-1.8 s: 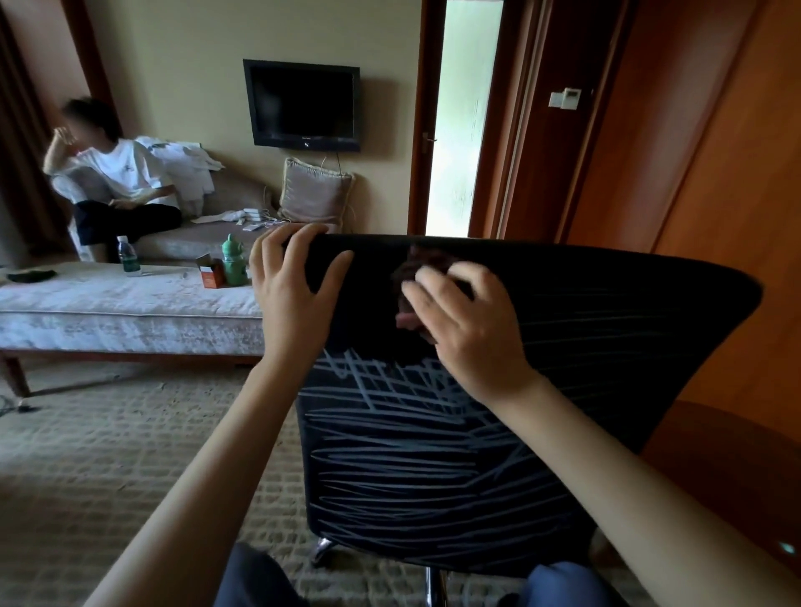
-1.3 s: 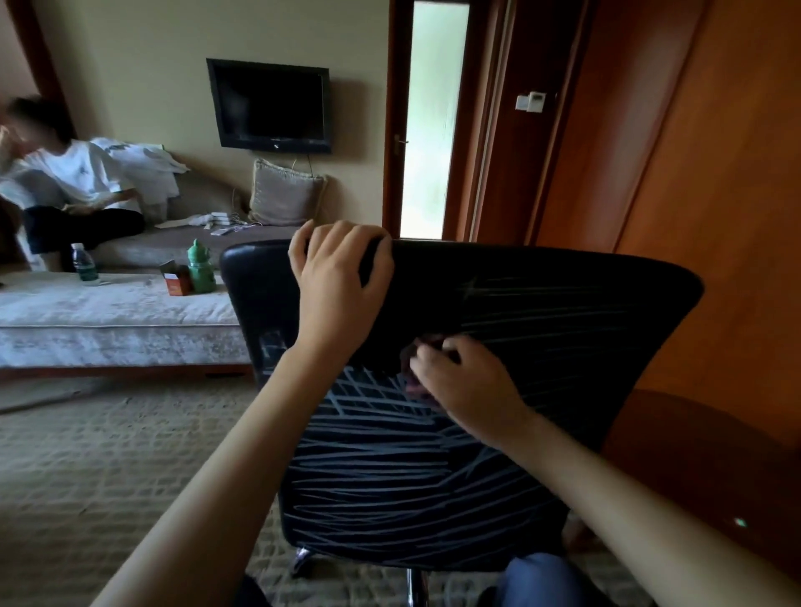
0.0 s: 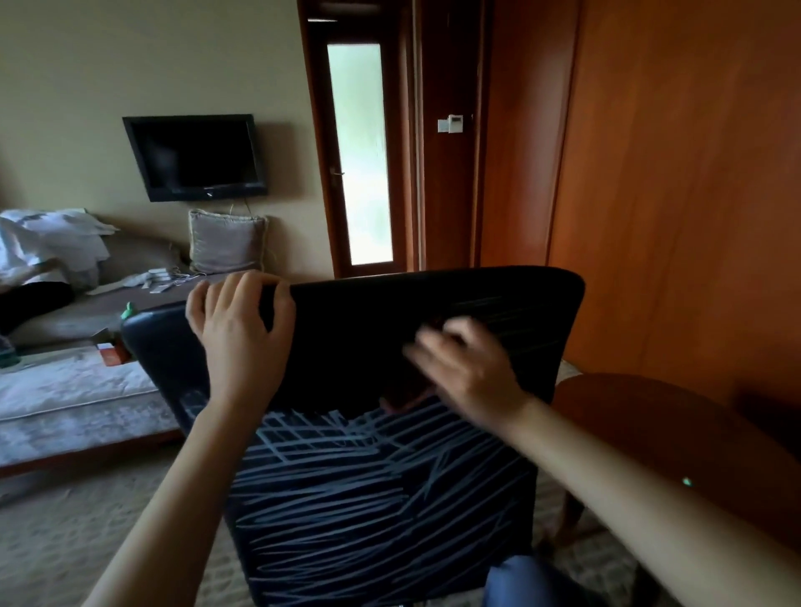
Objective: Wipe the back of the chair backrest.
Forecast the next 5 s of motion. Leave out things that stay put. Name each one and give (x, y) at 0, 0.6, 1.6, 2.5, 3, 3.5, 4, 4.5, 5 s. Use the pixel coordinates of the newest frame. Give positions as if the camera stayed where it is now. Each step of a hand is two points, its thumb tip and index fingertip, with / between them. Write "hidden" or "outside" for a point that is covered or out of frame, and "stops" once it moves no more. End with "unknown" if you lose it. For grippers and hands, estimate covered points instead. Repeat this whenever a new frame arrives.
black office chair: (376, 426) (383, 427) (376, 429) (358, 435) (357, 440) (342, 443) (336, 438) (352, 431) (370, 425)
dark brown cloth: (411, 375) (461, 408) (499, 319) (497, 324) (491, 377) (423, 432) (415, 498) (420, 479) (420, 435)
left hand: (276, 284)/(275, 293) (434, 265)/(412, 287) (399, 264)/(375, 284) (427, 291)/(415, 277) (449, 306)/(398, 286) (426, 307)/(381, 285) (385, 307)/(344, 281) (331, 302)/(286, 262) (363, 298)/(312, 277)
right hand: (428, 344)/(416, 345) (472, 373)/(459, 381) (529, 296)/(506, 292) (524, 299)/(503, 292) (487, 369)/(489, 354) (442, 413)/(434, 415) (417, 468)/(415, 469) (430, 450)/(419, 447) (440, 402)/(421, 400)

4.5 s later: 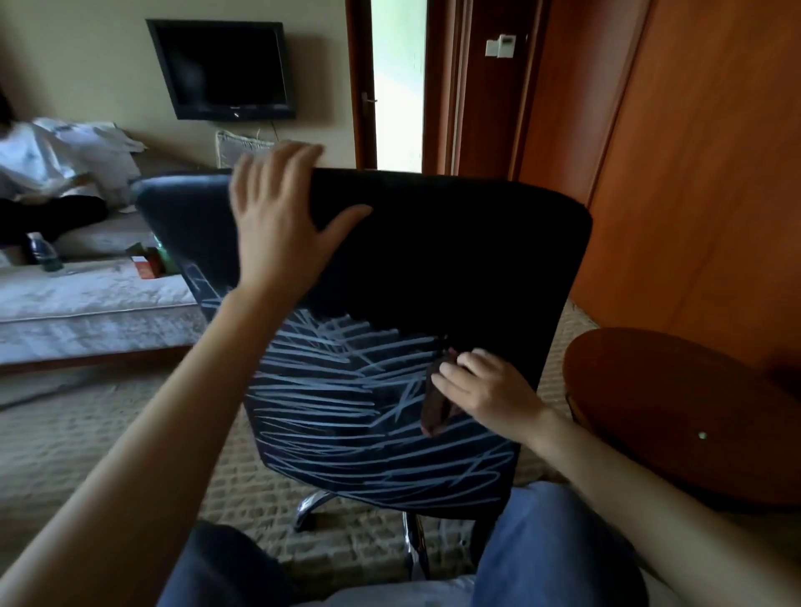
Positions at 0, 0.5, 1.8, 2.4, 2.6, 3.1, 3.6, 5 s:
black office chair: (376, 338) (394, 334) (401, 330) stops
dark brown cloth: (438, 394) (442, 351) (442, 415) (428, 413) (410, 427) (397, 410) (441, 450) (424, 371)
left hand: (364, 197)/(318, 151) (399, 194)/(345, 170) (421, 356)/(414, 354) (408, 395)/(415, 398) (398, 365)/(406, 371) (384, 386)/(398, 386) (353, 411)/(371, 408) (322, 199)/(285, 173)
right hand: (450, 367)/(440, 365) (466, 321)/(446, 317) (441, 364)/(428, 383) (445, 377)/(431, 390) (435, 392)/(424, 385) (411, 412)/(412, 400) (435, 424)/(419, 424) (435, 364)/(428, 368)

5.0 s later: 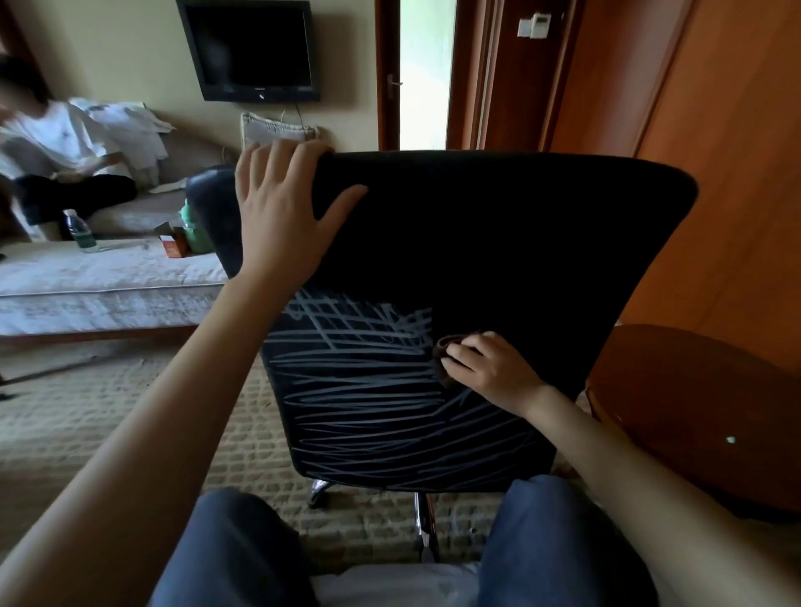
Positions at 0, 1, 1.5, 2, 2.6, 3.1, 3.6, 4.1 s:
dark brown cloth: (447, 358) (397, 361) (385, 356) (372, 361) (340, 314) (301, 295) (291, 300) (301, 299)
left hand: (355, 178)/(318, 151) (355, 176)/(325, 149) (305, 177)/(270, 146) (288, 190)/(260, 171) (265, 196)/(247, 163) (253, 202)/(240, 166) (272, 204)/(259, 176) (299, 205)/(308, 180)
right hand: (459, 352)/(450, 355) (402, 352)/(399, 359) (392, 347)/(390, 353) (380, 350)/(374, 352) (347, 292)/(339, 300) (303, 264)/(297, 269) (278, 255)/(271, 260) (289, 258)/(282, 257)

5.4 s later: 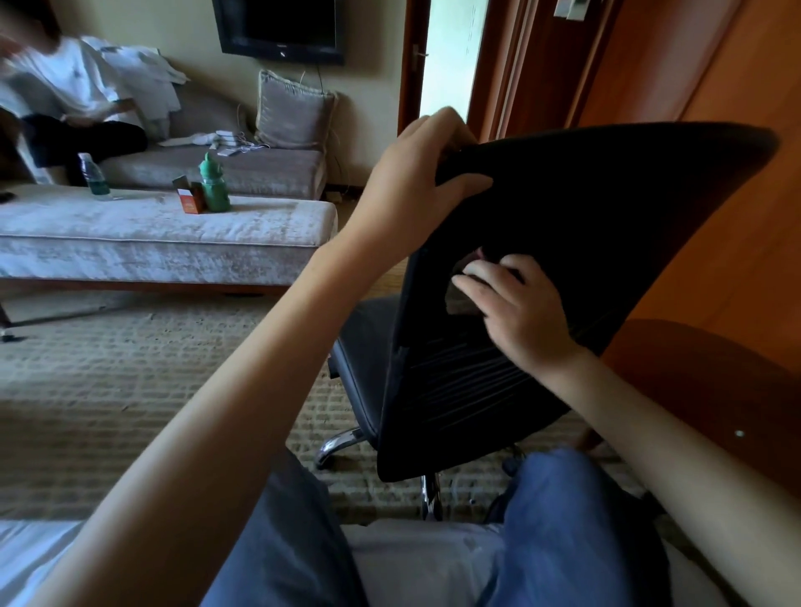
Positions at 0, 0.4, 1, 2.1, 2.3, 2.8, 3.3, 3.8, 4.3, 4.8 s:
black office chair: (513, 298) (495, 292) (503, 316) (485, 280) (480, 277) (482, 278) (488, 276) (485, 278) (480, 270) (473, 269)
dark brown cloth: (464, 285) (384, 405) (422, 419) (379, 312) (357, 336) (405, 350) (426, 329) (454, 290) (472, 307) (489, 298)
left hand: (482, 182)/(465, 159) (490, 174)/(471, 153) (597, 170)/(585, 127) (367, 219)/(362, 211) (371, 221)/(367, 211) (354, 215)/(351, 206) (328, 211)/(328, 210) (337, 229)/(300, 217) (351, 249)/(302, 232) (339, 242)/(296, 226)
right hand: (491, 269)/(465, 265) (390, 409)/(396, 420) (429, 423)/(430, 430) (380, 296)/(379, 300) (357, 339)/(351, 335) (413, 344)/(402, 342) (439, 324)/(425, 318) (460, 289)/(445, 280) (485, 302)/(469, 296) (504, 293)/(487, 285)

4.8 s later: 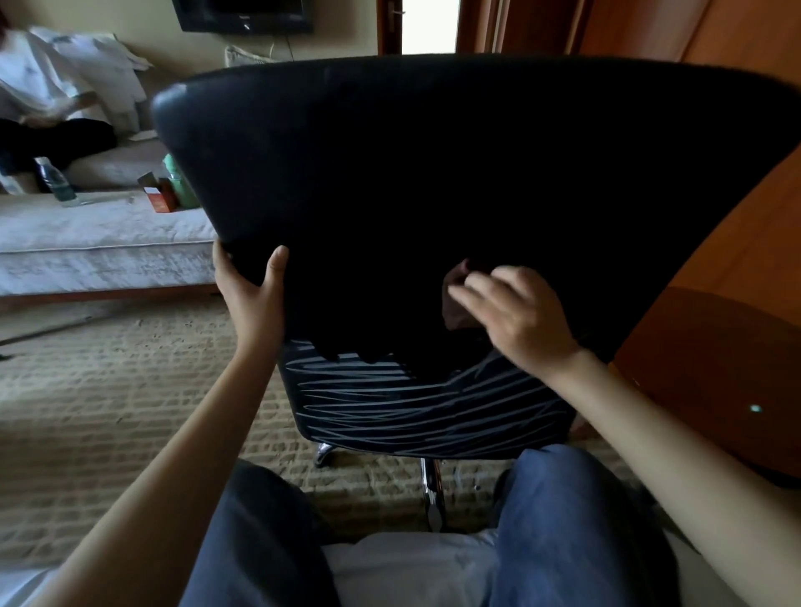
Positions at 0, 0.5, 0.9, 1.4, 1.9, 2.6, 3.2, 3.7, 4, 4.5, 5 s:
black office chair: (444, 260) (453, 265) (464, 266) (480, 265) (474, 265) (418, 286) (424, 283) (421, 281) (426, 279) (430, 276) (430, 268)
dark brown cloth: (461, 295) (513, 300) (513, 371) (519, 387) (538, 368) (503, 420) (492, 433) (475, 427) (461, 359) (447, 331) (416, 335)
left hand: (281, 244)/(233, 229) (380, 247)/(326, 190) (671, 106)/(636, 64) (667, 106)/(625, 66) (645, 91)/(587, 67) (622, 150)/(552, 83) (603, 148)/(537, 80) (451, 117)/(381, 45) (478, 114)/(408, 50) (502, 120)/(444, 54) (507, 123)/(449, 51)
right hand: (477, 289)/(458, 280) (527, 292)/(510, 284) (528, 359)/(509, 364) (527, 380)/(514, 385) (551, 362)/(532, 361) (512, 420)/(509, 432) (504, 444)/(500, 450) (487, 435)/(487, 437) (470, 353)/(461, 349) (465, 319)/(450, 317) (424, 322)/(417, 327)

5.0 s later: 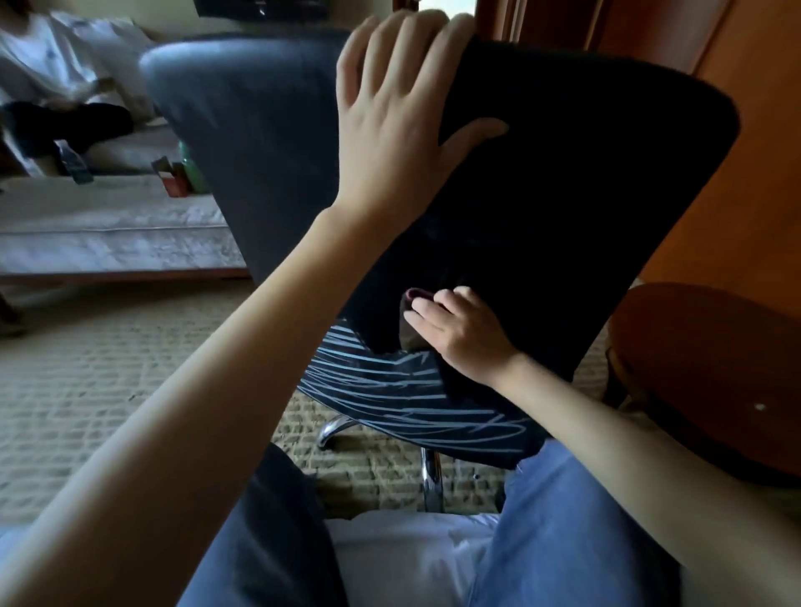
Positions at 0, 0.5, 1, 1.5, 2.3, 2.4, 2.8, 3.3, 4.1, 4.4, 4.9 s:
black office chair: (428, 248) (432, 240) (435, 237) (437, 235) (424, 229) (428, 228) (410, 227) (411, 225) (409, 226) (410, 227) (400, 230)
dark brown cloth: (416, 318) (396, 326) (395, 335) (374, 331) (386, 375) (371, 358) (373, 375) (368, 380) (301, 315) (335, 374) (335, 394)
left hand: (507, 103)/(451, 31) (382, 82)/(312, 23) (415, 81)/(343, 28) (344, 80)/(277, 29) (305, 84)/(234, 35) (312, 80)/(241, 39) (329, 84)/(258, 44) (274, 90)/(216, 48) (272, 102)/(217, 67) (250, 111)/(215, 86) (259, 133)/(241, 112)
right hand: (424, 305)/(418, 310) (404, 314)/(400, 320) (402, 325)/(399, 331) (381, 321)/(378, 326) (400, 381)/(394, 381) (378, 355)/(374, 357) (387, 380)/(385, 384) (382, 384)/(384, 389) (309, 305)/(301, 301) (348, 374)/(351, 382) (350, 396)/(354, 402)

